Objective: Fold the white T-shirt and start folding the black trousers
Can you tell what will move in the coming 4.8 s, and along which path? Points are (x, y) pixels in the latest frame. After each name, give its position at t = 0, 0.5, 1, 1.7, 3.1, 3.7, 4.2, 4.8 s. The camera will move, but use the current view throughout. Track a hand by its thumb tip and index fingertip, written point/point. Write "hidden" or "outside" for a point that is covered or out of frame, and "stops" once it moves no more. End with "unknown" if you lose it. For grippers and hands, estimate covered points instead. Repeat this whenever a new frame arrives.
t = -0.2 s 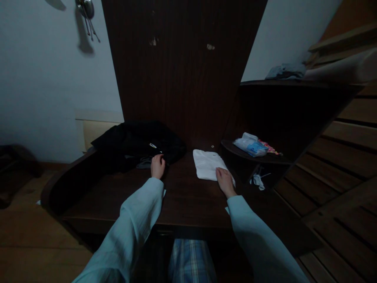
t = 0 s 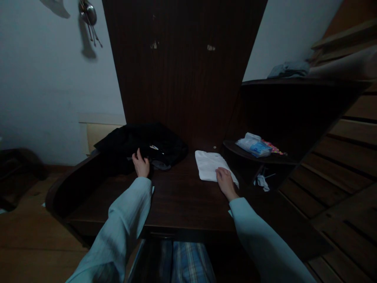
black trousers: (145, 142) (146, 143) (145, 144) (171, 180) (167, 203) (187, 204) (179, 219) (171, 223)
left hand: (146, 158)/(140, 148) (144, 153)/(144, 151) (133, 153)/(126, 148) (175, 200)/(180, 203) (153, 163)/(155, 161) (163, 177)/(167, 174) (177, 184)/(179, 183) (152, 187)/(154, 187)
right hand: (218, 172)/(214, 171) (210, 171)/(206, 172) (203, 171)/(200, 171) (192, 172)/(189, 169) (184, 182)/(184, 178) (199, 173)/(199, 169) (188, 179)/(188, 181) (185, 188)/(185, 186)

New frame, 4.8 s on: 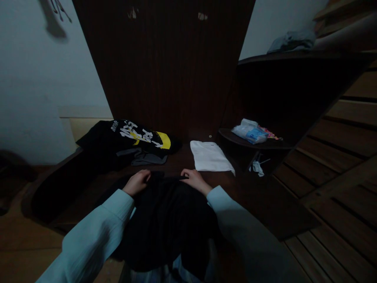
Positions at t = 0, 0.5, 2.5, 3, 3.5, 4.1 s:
black trousers: (167, 219) (171, 218) (176, 208) (177, 209) (174, 208) (173, 210)
left hand: (146, 183)/(148, 183) (150, 195)/(154, 175) (127, 176)/(115, 176) (129, 171)/(126, 168) (119, 175)/(118, 166) (137, 181)/(139, 167)
right hand: (180, 180)/(180, 179) (184, 179)/(182, 182) (235, 162)/(231, 161) unknown

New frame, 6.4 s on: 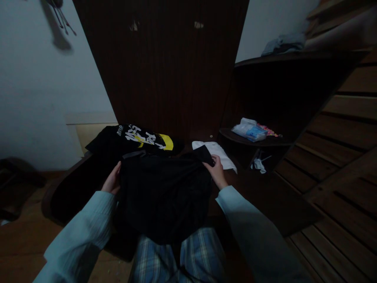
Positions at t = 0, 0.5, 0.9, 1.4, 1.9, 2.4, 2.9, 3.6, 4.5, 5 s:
black trousers: (165, 197) (171, 201) (165, 222) (188, 209) (186, 208) (186, 209) (181, 210) stops
left hand: (128, 163)/(133, 166) (143, 175)/(141, 170) (150, 175)/(147, 171) (149, 170)/(148, 170) (145, 177)/(152, 170) (153, 188)/(154, 183) (129, 190)/(135, 188) (138, 167)/(139, 159) (157, 182)/(155, 172) (119, 201)/(117, 195)
right hand: (204, 163)/(209, 156) (200, 176)/(201, 175) (199, 253)/(195, 249) (224, 168)/(225, 159) (208, 158)/(209, 149) (207, 160)/(207, 155) (210, 164)/(208, 162) (216, 160)/(216, 161) (175, 185)/(174, 175) (173, 180)/(172, 171)

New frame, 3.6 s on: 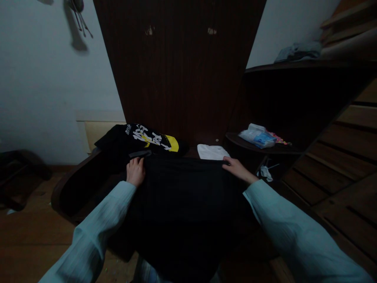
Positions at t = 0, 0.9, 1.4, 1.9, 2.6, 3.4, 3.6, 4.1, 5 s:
left hand: (144, 166)/(145, 158) (161, 182)/(159, 172) (124, 198)/(121, 192) (114, 171)/(108, 171) (143, 206)/(141, 196) (132, 203)/(136, 198) (133, 203)/(136, 196) (132, 208)/(134, 205) (133, 193)/(130, 195)
right hand: (222, 165)/(222, 165) (179, 187)/(178, 176) (178, 182)/(176, 173) (179, 185)/(176, 175) (179, 184)/(176, 175) (176, 194)/(171, 193) (178, 192)/(176, 193) (183, 190)/(179, 192) (175, 188)/(170, 184)

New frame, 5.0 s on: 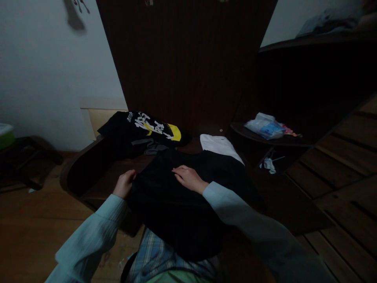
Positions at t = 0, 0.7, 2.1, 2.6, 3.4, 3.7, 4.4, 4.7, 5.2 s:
left hand: (135, 179)/(132, 181) (135, 182)/(135, 178) (135, 190)/(141, 185) (138, 190)/(148, 180) (137, 185)/(145, 183) (137, 184)/(144, 181) (154, 160)/(152, 161) (152, 161)/(153, 158) (162, 175)/(162, 165)
right hand: (175, 176)/(171, 172) (171, 180)/(165, 180) (171, 174)/(170, 174) (168, 178)/(165, 172) (167, 180)/(165, 172) (168, 187)/(162, 177) (171, 179)/(165, 177) (171, 179)/(164, 178) (177, 179)/(170, 175)

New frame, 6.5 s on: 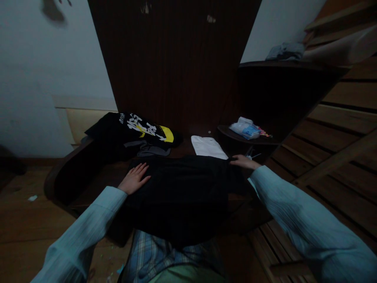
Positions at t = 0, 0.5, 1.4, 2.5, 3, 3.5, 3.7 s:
left hand: (150, 177)/(149, 167) (150, 177)/(149, 167) (150, 177)/(149, 167) (148, 175)/(141, 166) (142, 171)/(137, 161) (135, 172)/(136, 167) (137, 173)/(136, 171)
right hand: (227, 164)/(229, 164) (208, 152)/(206, 158) (195, 183)/(193, 184) (194, 177)/(195, 167) (198, 173)/(197, 167) (202, 168)/(206, 167) (202, 169)/(200, 166)

